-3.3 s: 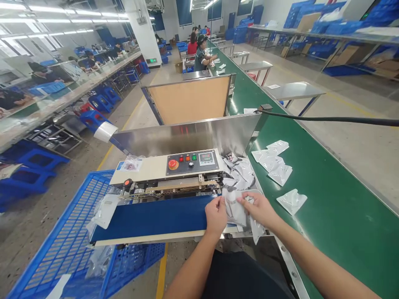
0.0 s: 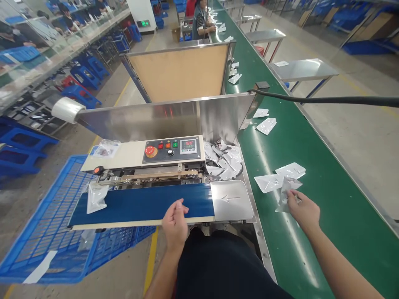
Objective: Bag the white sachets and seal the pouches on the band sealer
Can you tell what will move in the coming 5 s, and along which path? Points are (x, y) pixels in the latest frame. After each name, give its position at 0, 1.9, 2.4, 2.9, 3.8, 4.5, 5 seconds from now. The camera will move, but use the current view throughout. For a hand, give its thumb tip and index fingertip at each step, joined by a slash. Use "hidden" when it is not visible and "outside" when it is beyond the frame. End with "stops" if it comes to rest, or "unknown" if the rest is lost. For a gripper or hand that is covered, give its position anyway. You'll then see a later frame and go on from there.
white pouch: hidden hidden (209, 205) (173, 217) (196, 200) (160, 207) (160, 207)
white pouch: (269, 183) (194, 213) (189, 195) (67, 219) (67, 219) (67, 219) hidden
white pouch: hidden (295, 298) (295, 298) (295, 298) (295, 298) (295, 298) outside
left hand: (180, 204)/(185, 204) (199, 191)/(204, 192) (193, 179)/(196, 184) (204, 204)/(207, 199) (205, 181)/(205, 188) (149, 200)/(147, 193) (181, 201)/(183, 197)

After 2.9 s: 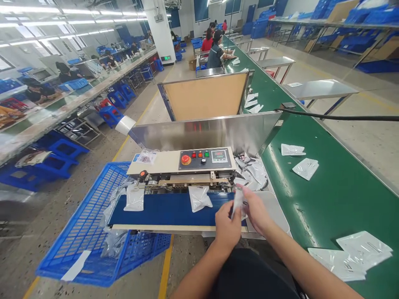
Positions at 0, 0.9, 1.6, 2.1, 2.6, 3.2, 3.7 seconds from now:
white pouch: (238, 202) (245, 197) (217, 199) (217, 199) (217, 199) (217, 199) hidden
white pouch: (365, 248) (365, 248) (365, 248) (365, 248) outside (252, 201) (237, 194)
white pouch: (337, 264) (337, 264) (337, 264) outside outside (284, 233) hidden
left hand: (241, 208)/(242, 204) (235, 188)/(235, 196) (185, 202)/(181, 196) (215, 204)/(215, 201) (222, 219)/(222, 217) (242, 200)/(246, 206) (230, 186)/(228, 199)
right hand: (242, 187)/(235, 187) (244, 188)/(249, 189) (324, 235)/(324, 240) outside (373, 261)/(377, 270) (258, 207)/(256, 200) unknown

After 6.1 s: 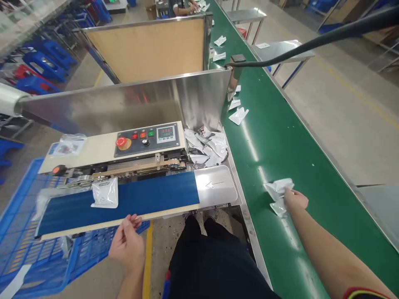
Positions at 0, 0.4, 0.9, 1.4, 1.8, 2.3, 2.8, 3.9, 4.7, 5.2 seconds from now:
white pouch: (278, 206) (246, 203) (215, 194) (195, 201) (176, 196) (216, 173) (196, 189) (130, 192) stops
white pouch: (279, 189) (229, 179) (190, 179) (155, 188) (155, 188) (155, 188) (155, 188) hidden hidden hidden
white pouch: hidden hidden hidden hidden hidden hidden hidden hidden (134, 178) (116, 210)
white pouch: hidden hidden hidden hidden hidden hidden hidden (211, 142) (165, 196) (154, 237)
left hand: (128, 220)/(131, 215) (193, 198)/(192, 189) (183, 173)/(185, 187) (161, 193)/(156, 185) (176, 186)/(192, 188) (171, 173)/(175, 180) (193, 177)/(193, 188) (110, 222)/(116, 221) (187, 175)/(194, 176) (191, 181)/(196, 182)
right hand: (283, 183)/(282, 186) (237, 183)/(244, 186) (193, 175)/(205, 175) (191, 172)/(196, 175) (188, 189)/(189, 185) (226, 159)/(230, 164) (206, 174)/(210, 177) (221, 136)/(223, 137) (197, 173)/(200, 170) (203, 183)/(205, 187)

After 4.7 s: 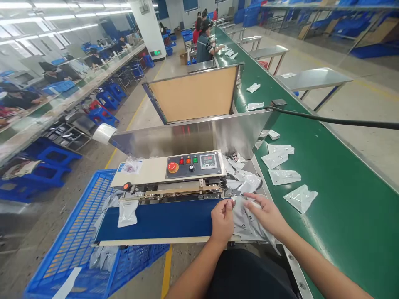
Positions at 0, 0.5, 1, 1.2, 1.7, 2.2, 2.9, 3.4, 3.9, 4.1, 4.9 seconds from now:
white pouch: (242, 213) (239, 236) (214, 220) (141, 225) (141, 225) (141, 225) (141, 225) hidden hidden hidden hidden
white pouch: (262, 230) (267, 263) (241, 241) (235, 243) (225, 235) (237, 220) (129, 220) (129, 220) (129, 220) (129, 220) hidden
white pouch: (300, 199) (300, 199) (300, 199) (300, 199) (300, 199) (300, 199) (338, 267) (325, 246) (308, 222) (290, 241) (251, 255)
white pouch: (284, 176) (284, 176) (284, 176) (284, 176) (284, 176) (284, 176) (284, 176) (297, 191) (317, 215) (283, 227) (238, 237)
white pouch: (274, 159) (274, 159) (274, 159) (274, 159) (274, 159) (274, 159) (274, 159) (274, 159) (302, 196) (275, 207) (206, 211)
left hand: (230, 201)/(235, 202) (234, 208)/(238, 209) (213, 194)/(213, 196) (199, 204)/(199, 203) (222, 211)/(230, 216) (228, 199)/(228, 205) (172, 218)/(169, 213) (175, 227)/(175, 224) (202, 227)/(201, 222) (235, 213)/(229, 200) (214, 212)/(208, 204)
right hand: (241, 201)/(241, 197) (248, 212)/(248, 216) (230, 195)/(233, 202) (231, 195)/(231, 199) (234, 214)/(230, 209) (242, 200)/(245, 207) (340, 249)/(349, 252) unknown

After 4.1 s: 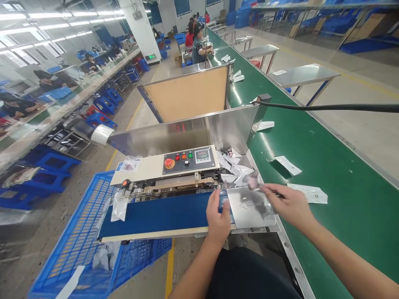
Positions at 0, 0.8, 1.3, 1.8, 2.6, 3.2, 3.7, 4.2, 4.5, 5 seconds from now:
white pouch: (265, 209) (229, 224) (240, 228) (235, 208) (219, 201) (206, 196) stops
white pouch: (259, 198) (222, 215) (221, 204) (209, 196) (134, 205) (134, 205) (134, 205) hidden hidden hidden
white pouch: (252, 182) (200, 200) (173, 203) (173, 203) (173, 203) hidden hidden hidden hidden hidden
white pouch: (309, 194) (309, 194) (309, 194) (309, 194) (309, 194) (309, 194) (301, 197) (296, 199) (293, 200) (238, 203)
white pouch: (287, 165) (287, 165) (287, 165) (287, 165) (287, 165) (287, 165) (287, 165) (279, 182) (276, 188) (235, 202)
left hand: (228, 201)/(223, 191) (209, 202)/(204, 196) (223, 197)/(230, 207) (205, 187)/(209, 193) (221, 195)/(227, 194) (194, 191)/(193, 191) (175, 197)/(175, 196) (195, 206)/(196, 204) (229, 201)/(228, 194) (225, 193)/(230, 198)
right hand: (262, 189)/(260, 189) (223, 184)/(229, 192) (238, 195)/(241, 202) (222, 181)/(229, 188) (233, 195)/(234, 197) (237, 187)/(238, 190) unknown

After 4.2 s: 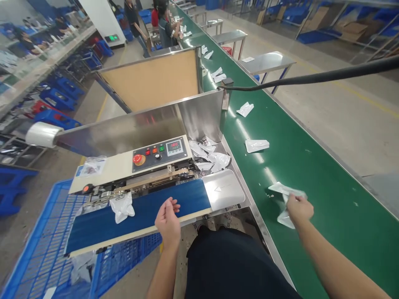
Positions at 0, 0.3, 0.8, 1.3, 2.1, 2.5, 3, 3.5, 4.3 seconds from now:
white pouch: (245, 184) (247, 180) (186, 194) (173, 198) (120, 248) (109, 293) (133, 280) (118, 268) (166, 214)
white pouch: (239, 171) (243, 171) (208, 190) (189, 189) (142, 206) (122, 214) (78, 227) (179, 200) (189, 191)
left hand: (169, 201)/(173, 199) (202, 190)/(201, 184) (198, 183)/(204, 187) (176, 185)/(179, 184) (134, 201)/(139, 204) (111, 211)/(116, 215) (63, 232)/(70, 232) (169, 200)/(176, 199) (178, 183)/(184, 187)

